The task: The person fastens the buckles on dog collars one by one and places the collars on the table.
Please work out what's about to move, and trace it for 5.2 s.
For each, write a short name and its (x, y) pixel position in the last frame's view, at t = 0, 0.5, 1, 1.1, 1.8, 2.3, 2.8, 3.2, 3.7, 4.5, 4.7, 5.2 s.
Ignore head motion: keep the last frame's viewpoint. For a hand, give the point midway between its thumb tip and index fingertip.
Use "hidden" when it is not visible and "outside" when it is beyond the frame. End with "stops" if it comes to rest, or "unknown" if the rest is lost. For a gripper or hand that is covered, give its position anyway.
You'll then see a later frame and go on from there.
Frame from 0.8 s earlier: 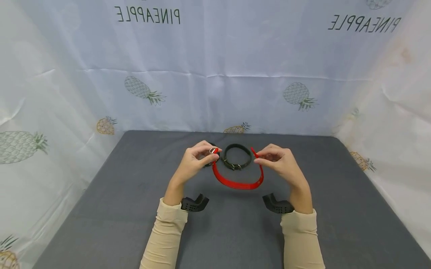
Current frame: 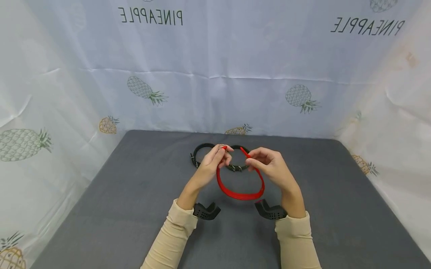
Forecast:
left hand: (230, 152) (231, 153) (235, 158) (236, 159) (238, 163) (240, 168) (238, 168) (234, 164) (236, 161) (235, 160) stops
right hand: (247, 162) (247, 159) (246, 159) (246, 160) (248, 162) (245, 167) (242, 166) (234, 165) (231, 163) (236, 161) stops

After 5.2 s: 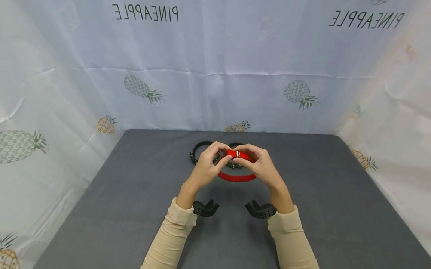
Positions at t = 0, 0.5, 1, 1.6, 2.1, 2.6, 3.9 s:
left hand: (232, 157) (225, 151) (217, 146) (217, 144) (225, 151) (230, 156) (233, 159)

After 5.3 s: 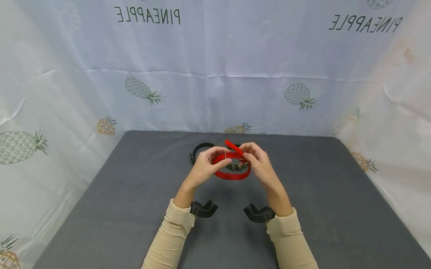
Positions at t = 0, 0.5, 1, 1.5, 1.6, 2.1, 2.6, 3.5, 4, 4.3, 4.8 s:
red dog collar: (232, 163) (230, 166) (230, 165) (229, 166) (228, 165) (230, 168) (231, 167) (231, 162) (233, 162) (234, 161) (243, 158)
left hand: (231, 157) (234, 162) (233, 162) (231, 162) (232, 162) (234, 165) (233, 162) (227, 152) (227, 152) (226, 153) (220, 149)
right hand: (242, 152) (239, 154) (238, 156) (238, 160) (237, 160) (235, 159) (239, 163) (245, 157) (247, 159) (247, 159) (254, 158)

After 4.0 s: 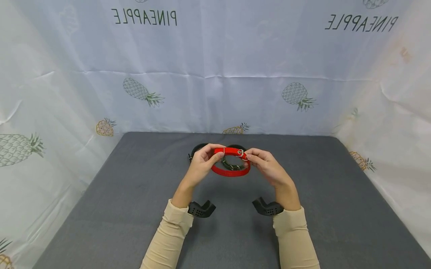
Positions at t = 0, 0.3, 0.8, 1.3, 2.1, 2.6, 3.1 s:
red dog collar: (231, 162) (232, 161) (241, 158) (255, 155) (261, 153) (265, 153) (265, 154)
left hand: (225, 153) (224, 153) (218, 149) (217, 149) (215, 148) stops
right hand: (244, 159) (245, 159) (252, 158) (265, 158) (272, 158) (274, 159) (271, 163)

